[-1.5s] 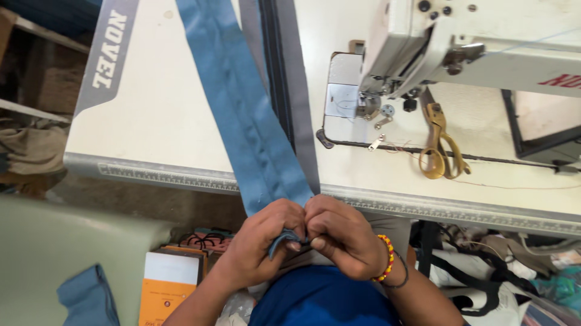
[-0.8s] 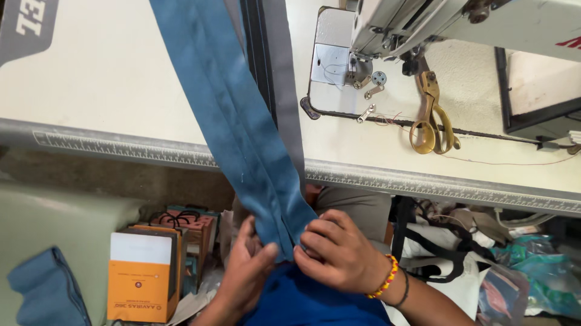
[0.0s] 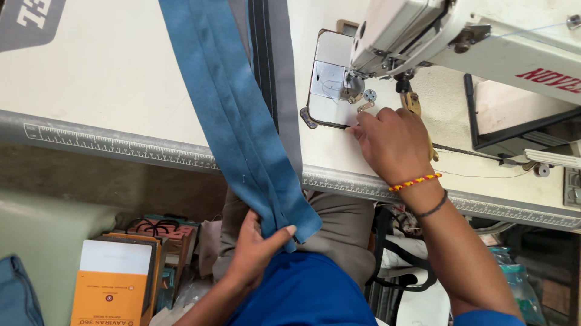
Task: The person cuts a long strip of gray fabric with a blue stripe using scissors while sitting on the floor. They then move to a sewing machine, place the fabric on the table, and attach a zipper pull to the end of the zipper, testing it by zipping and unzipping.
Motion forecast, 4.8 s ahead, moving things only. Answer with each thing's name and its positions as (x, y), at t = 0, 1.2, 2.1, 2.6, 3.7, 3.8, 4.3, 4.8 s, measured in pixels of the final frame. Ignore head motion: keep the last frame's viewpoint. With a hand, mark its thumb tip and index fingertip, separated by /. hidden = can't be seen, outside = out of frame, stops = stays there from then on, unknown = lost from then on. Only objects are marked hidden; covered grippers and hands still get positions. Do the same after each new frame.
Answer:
long blue fabric strip with zipper: (229, 91) (257, 118) (271, 143) (272, 143) (271, 143) (271, 143) (270, 142) (249, 124)
silver zipper pull: (353, 126) (355, 256) (343, 251) (342, 250) (343, 250) (343, 250) (346, 249) (335, 251)
left hand: (292, 230)/(282, 203) (317, 228)/(318, 218) (333, 238)/(330, 224) (330, 240)/(329, 231) (331, 239)/(331, 227) (331, 239)/(332, 228) (330, 239)/(330, 231) (324, 242)/(315, 208)
right hand: (356, 133)/(363, 128) (359, 259)/(359, 250) (346, 260)/(351, 250) (344, 258)/(351, 246) (346, 258)/(354, 248) (346, 258)/(354, 247) (347, 257)/(354, 247) (328, 256)/(335, 240)

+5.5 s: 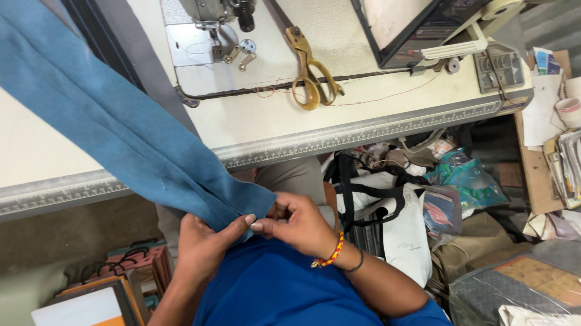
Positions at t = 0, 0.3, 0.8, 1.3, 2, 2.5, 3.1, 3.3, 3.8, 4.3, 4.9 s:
long blue fabric strip with zipper: (98, 118) (108, 104) (146, 133) (149, 134) (150, 142) (149, 138) (142, 133) (145, 134) (153, 134) (162, 137) (165, 136)
left hand: (249, 219)/(244, 205) (247, 219)/(240, 195) (239, 230)/(231, 214) (248, 219)/(229, 207) (246, 234)/(221, 248) (229, 230)/(224, 221) (233, 221)/(223, 221) (225, 223)/(222, 226) (238, 235)/(217, 249) (242, 228)/(240, 213) (245, 227)/(243, 219)
right hand: (257, 225)/(265, 222) (260, 222)/(256, 218) (261, 222)/(259, 221) (259, 230)/(255, 223) (259, 228)/(255, 226) (253, 225)/(253, 220) (252, 223)/(249, 219) (253, 225)/(251, 222) (262, 222)/(260, 221) (275, 216)/(272, 218) (272, 216)/(269, 217)

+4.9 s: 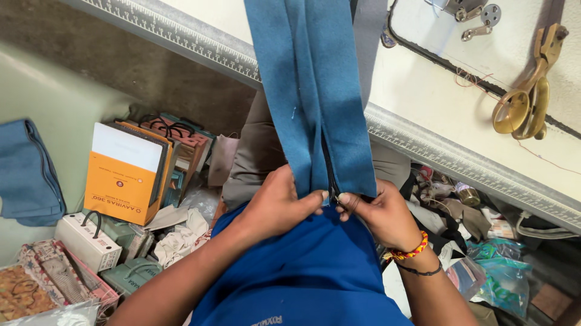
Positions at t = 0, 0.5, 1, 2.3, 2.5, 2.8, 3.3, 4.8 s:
long blue fabric strip with zipper: (307, 54) (306, 55) (303, 49) (308, 48) (310, 45) (310, 43) (316, 41) (330, 48)
silver zipper pull: (337, 199) (340, 200) (337, 194) hidden hidden hidden (356, 190) (363, 186)
left hand: (323, 193)/(322, 182) (327, 188)/(331, 177) (325, 184)/(327, 173) (330, 188)/(328, 182) (331, 187)/(323, 175) (337, 185)/(327, 177) (347, 178)/(346, 180) (356, 172)/(356, 174)
right hand: (343, 196)/(338, 194) (347, 195)/(340, 191) (343, 190)/(340, 188) (352, 190)/(349, 185) (353, 191)/(351, 186) (356, 190)/(353, 186) (366, 188)/(361, 184) (367, 182)/(365, 178)

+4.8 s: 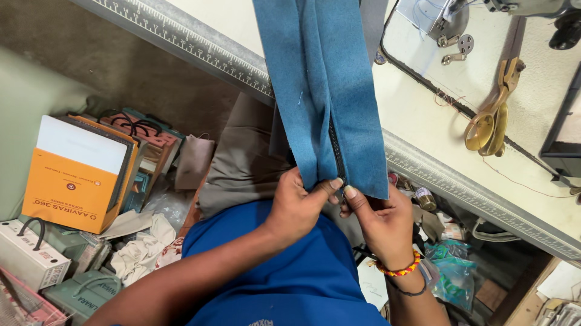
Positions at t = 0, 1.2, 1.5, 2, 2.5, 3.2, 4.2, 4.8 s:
long blue fabric strip with zipper: (318, 59) (323, 59) (324, 60) (324, 58) (327, 58) (331, 62) stops
silver zipper pull: (344, 195) (350, 196) (352, 196) (352, 195) (356, 191) stops
left hand: (338, 181)/(337, 183) (341, 182)/(343, 181) (343, 181)/(344, 182) (345, 180)/(347, 180) (347, 182)/(350, 184) (349, 182)/(352, 182) stops
right hand: (348, 191)/(346, 188) (356, 190)/(354, 186) (357, 190)/(354, 186) (358, 188)/(356, 182) (365, 185)/(362, 181) (366, 186)/(363, 182) stops

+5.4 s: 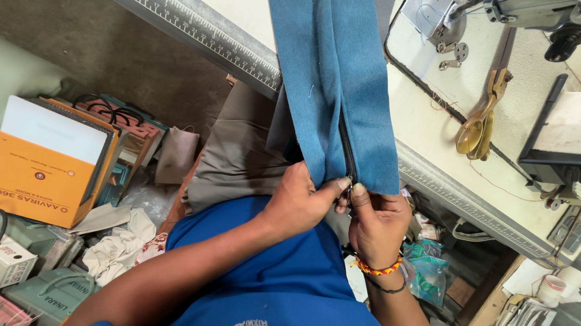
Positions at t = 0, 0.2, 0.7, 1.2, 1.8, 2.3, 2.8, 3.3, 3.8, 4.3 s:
long blue fabric strip with zipper: (332, 63) (330, 64) (328, 62) (324, 63) (318, 58) (315, 54) (308, 26) (311, 24) (325, 28) outside
silver zipper pull: (350, 191) (349, 192) (348, 194) (340, 199) (339, 195) (339, 192) (344, 190) (349, 196) (341, 186) (356, 193)
left hand: (346, 180)/(347, 183) (345, 182)/(345, 184) (340, 188)/(343, 187) (340, 185)/(341, 190) (336, 185)/(337, 180) (335, 184)/(340, 184) (334, 175)/(340, 179) (327, 175)/(334, 180) (331, 174)/(340, 182) (321, 216)/(304, 211)
right hand: (356, 187)/(355, 180) (357, 188)/(357, 179) (355, 187)/(353, 181) (351, 197)/(347, 190) (340, 199)/(337, 190) (338, 196)/(340, 187) (339, 208)/(357, 192) (355, 200)/(364, 189) (361, 202)/(376, 181) (367, 201)/(376, 194)

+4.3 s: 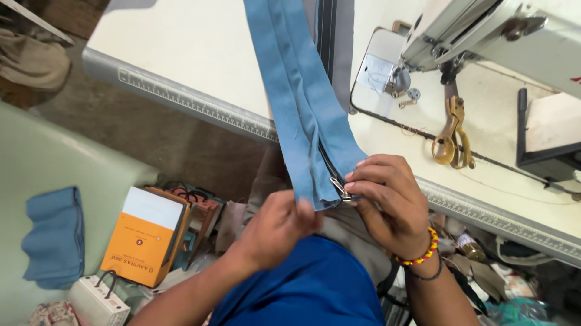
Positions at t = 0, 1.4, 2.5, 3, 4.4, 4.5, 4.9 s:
long blue fabric strip with zipper: (295, 81) (221, 47) (187, 17) outside (238, 96) stops
silver zipper pull: (340, 189) hidden hidden hidden (310, 222) stops
left hand: (317, 208)/(313, 216) (330, 218)/(342, 205) (370, 107)/(396, 96) (320, 47)/(331, 10) (295, 220)/(291, 216) (297, 222)/(291, 221) (289, 223)/(293, 227)
right hand: (353, 196)/(352, 185) (361, 193)/(370, 183) (420, 98)/(435, 80) (331, 93)/(333, 56) (326, 209)/(327, 207) (324, 210)/(326, 211) (327, 212)/(326, 213)

